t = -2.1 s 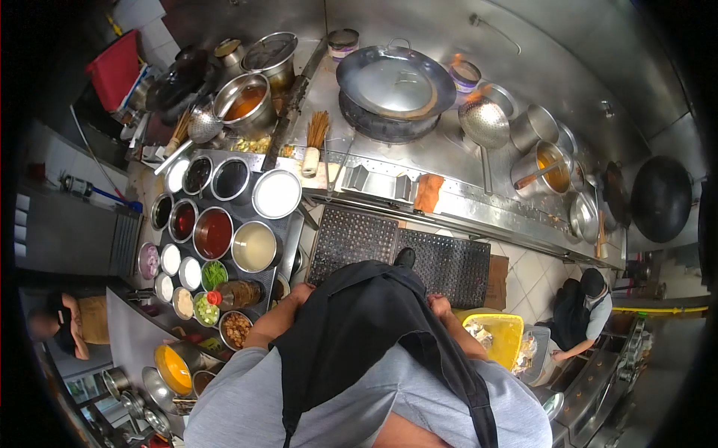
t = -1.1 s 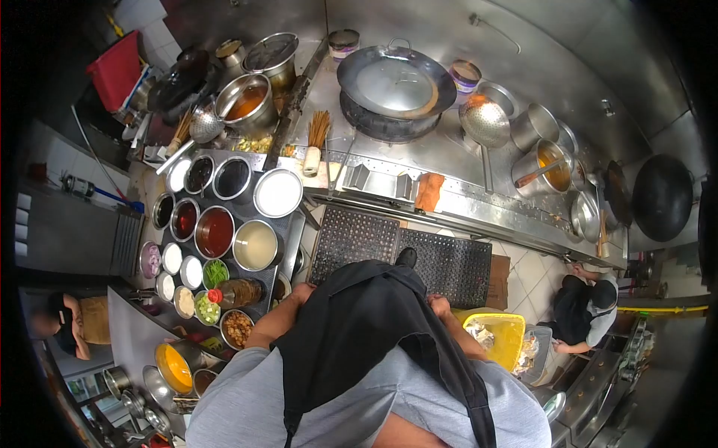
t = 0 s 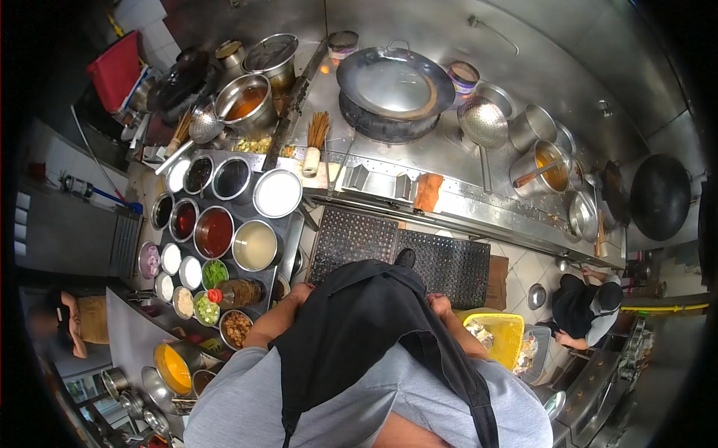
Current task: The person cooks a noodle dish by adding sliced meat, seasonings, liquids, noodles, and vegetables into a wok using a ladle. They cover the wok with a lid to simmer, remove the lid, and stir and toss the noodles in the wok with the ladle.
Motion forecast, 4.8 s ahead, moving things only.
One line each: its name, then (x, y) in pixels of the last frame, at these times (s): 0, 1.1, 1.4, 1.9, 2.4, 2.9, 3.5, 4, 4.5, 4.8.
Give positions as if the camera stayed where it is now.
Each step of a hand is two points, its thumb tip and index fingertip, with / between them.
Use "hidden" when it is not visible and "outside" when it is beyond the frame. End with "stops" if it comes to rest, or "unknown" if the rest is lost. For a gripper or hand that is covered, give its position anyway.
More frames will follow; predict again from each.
left hand: (319, 298)/(316, 292) (356, 280)/(351, 276) (361, 275)/(358, 271) (376, 264)/(371, 264) (351, 277)/(348, 274) (317, 298)/(313, 295) stops
right hand: (428, 295)/(427, 296) (460, 277)/(457, 280) (468, 271)/(466, 270) (480, 275)/(476, 276) (458, 276)/(456, 277) (428, 301)/(425, 302) stops

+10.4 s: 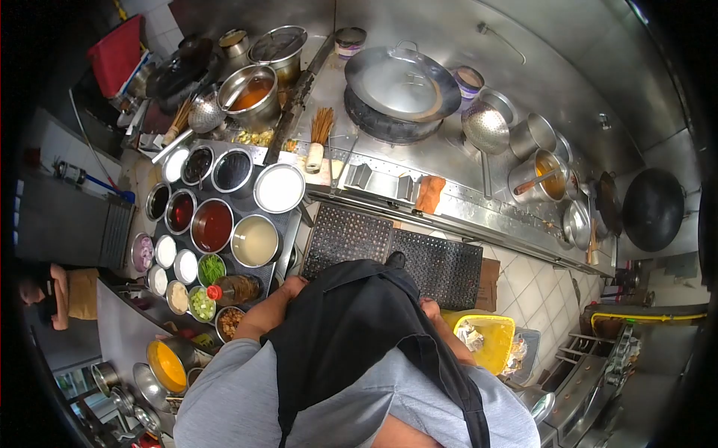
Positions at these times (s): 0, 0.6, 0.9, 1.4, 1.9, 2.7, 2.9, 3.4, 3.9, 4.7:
round metal wok lid: (399, 87) (399, 87) (399, 87) (399, 87) (399, 87) (403, 91) (402, 83) (411, 41) (401, 72) (348, 101)
left hand: (311, 291)/(309, 287) (309, 294)/(308, 287) (309, 295)/(308, 288) (326, 281)/(322, 276) (393, 148)/(388, 148) (413, 79)/(414, 79) (407, 68)/(405, 67) (408, 22)/(403, 21) (403, 56)/(400, 54) (341, 78)/(335, 81)
right hand: (415, 302)/(414, 300) (417, 300)/(415, 298) (417, 302)/(415, 300) (440, 278)/(438, 279) (474, 265)/(471, 266) (428, 316)/(426, 318) (443, 292)/(439, 294) (463, 263)/(459, 266) (453, 287)/(448, 290) (480, 241)/(477, 244)

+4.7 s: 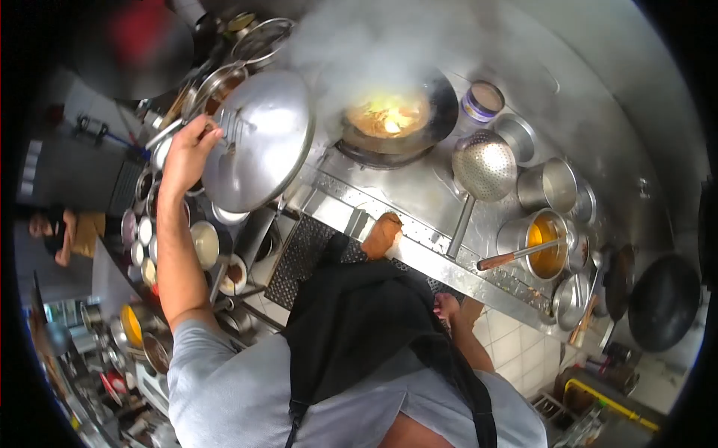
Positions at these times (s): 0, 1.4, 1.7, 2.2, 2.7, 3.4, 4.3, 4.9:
round metal wok lid: (258, 141) hidden hidden (254, 236) stops
black wok with noodles: (389, 106) (389, 106) (389, 106) (389, 106) (389, 106) (389, 106) (384, 100) (373, 119)
orange cloth: (381, 235) (381, 235) (381, 235) (381, 231) (490, 313) (468, 314) (359, 160) (346, 197)
long metal ladle with wooden grip: (525, 252) (525, 252) (525, 252) (525, 252) (525, 252) (479, 190) (297, 122) (289, 146)
left hand: (221, 132)/(214, 136) (253, 236)/(252, 241) (260, 234)/(260, 239) (291, 260)/(294, 257) (463, 256)/(467, 243) (415, 251)/(423, 219) (243, 160)/(260, 138) (236, 197)/(248, 168)
right hand: (436, 296)/(433, 298) (383, 307)/(387, 307) (384, 290)/(391, 287) (374, 228)/(391, 222) (503, 317)/(491, 296) (491, 314)/(472, 302) (359, 148)/(352, 147) (345, 187)/(342, 181)

